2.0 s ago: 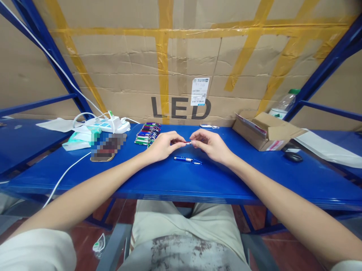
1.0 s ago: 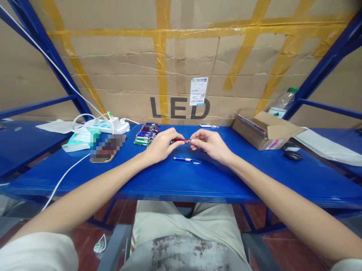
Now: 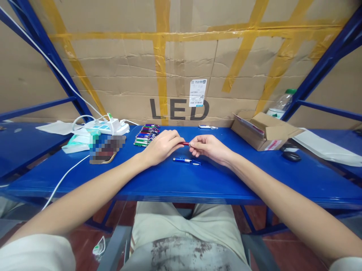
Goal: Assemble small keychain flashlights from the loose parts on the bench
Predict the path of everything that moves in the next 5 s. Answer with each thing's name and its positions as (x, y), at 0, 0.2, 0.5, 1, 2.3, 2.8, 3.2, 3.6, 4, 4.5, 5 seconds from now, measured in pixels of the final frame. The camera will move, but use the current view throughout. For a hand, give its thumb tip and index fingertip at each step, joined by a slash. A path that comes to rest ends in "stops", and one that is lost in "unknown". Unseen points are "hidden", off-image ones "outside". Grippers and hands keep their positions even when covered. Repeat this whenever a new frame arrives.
red keychain flashlight body: (184, 144) (185, 144) (184, 143) (184, 144) (185, 146) (180, 139) (179, 139) (181, 140) (181, 142) stops
red carabiner clip: hidden hidden hidden hidden hidden (204, 151) (203, 152) (201, 151) (199, 148) stops
left hand: (184, 146)/(185, 144) (184, 145)/(185, 144) (184, 145)/(185, 142) (184, 143)/(183, 143) (185, 148)/(185, 146) (182, 140)/(182, 139) (181, 139)/(180, 139) (181, 140)/(181, 140) (182, 143)/(181, 143) stops
right hand: (188, 143)/(190, 147) (189, 144)/(191, 146) (188, 144)/(192, 143) (187, 143)/(190, 145) (189, 146)/(195, 150) (200, 139)/(201, 142) (204, 151)/(202, 151) (202, 149)/(200, 148) (200, 147)/(203, 149) (199, 145)/(199, 147) (197, 144)/(199, 146)

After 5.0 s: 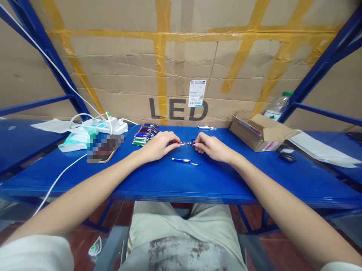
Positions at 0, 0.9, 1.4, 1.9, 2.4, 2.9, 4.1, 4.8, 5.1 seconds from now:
red carabiner clip: (196, 148) (192, 143) (191, 142) stops
right hand: (196, 144)/(197, 146) (192, 146)/(187, 141) (193, 145)/(191, 144) (191, 144)/(191, 143) (190, 145)/(190, 144) (190, 145)/(189, 146) (189, 145)/(190, 142) stops

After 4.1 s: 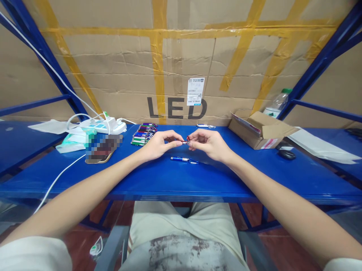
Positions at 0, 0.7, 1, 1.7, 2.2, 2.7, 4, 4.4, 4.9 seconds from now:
red keychain flashlight body: (180, 142) (179, 140) (179, 139) (180, 149) (181, 154) stops
red carabiner clip: (188, 139) (188, 139) (189, 139) (191, 149) (192, 155) (192, 156) stops
left hand: (184, 143)/(184, 142) (182, 140)/(182, 139) (182, 139)/(180, 139) (182, 149)/(180, 149) (183, 154)/(182, 155) (184, 154)/(182, 155) (173, 145)/(173, 143) stops
right hand: (187, 144)/(189, 141) (187, 144)/(188, 142) (189, 143)/(188, 141) (191, 147)/(191, 149) (194, 155)/(196, 157) (196, 157)/(196, 158) (190, 146)/(185, 146) (191, 147)/(190, 148) (190, 145)/(189, 145)

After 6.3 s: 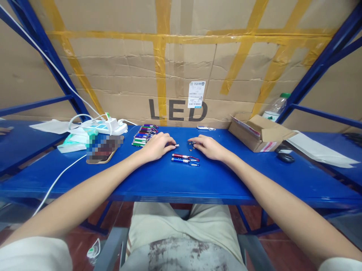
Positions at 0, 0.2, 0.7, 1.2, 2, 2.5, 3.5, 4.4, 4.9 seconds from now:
small white battery holder: (177, 145) (177, 145) (178, 144) (178, 143) (182, 142) (184, 144) stops
silver button battery: (191, 150) (191, 150) (191, 150) (191, 150) (190, 148) (191, 142) (186, 144) (185, 145) hidden
left hand: (176, 146)/(175, 146) (176, 146)/(175, 146) (178, 145)/(177, 145) (178, 145)/(177, 144) (184, 147)/(182, 145) (183, 147)/(183, 146) (187, 151)/(187, 149) (187, 151)/(187, 149) (184, 148)/(186, 146)
right hand: (194, 144)/(187, 143) (194, 145)/(189, 145) (196, 147)/(197, 148) (192, 149)/(191, 149) (192, 150)/(187, 147) (191, 144)/(192, 138) (188, 145)/(187, 137) (187, 145)/(186, 138) (195, 148)/(191, 144)

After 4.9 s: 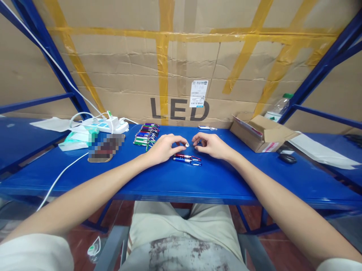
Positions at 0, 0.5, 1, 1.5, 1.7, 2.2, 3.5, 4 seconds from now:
silver button battery: hidden (195, 146) (195, 141) (189, 143) (188, 143) hidden hidden hidden

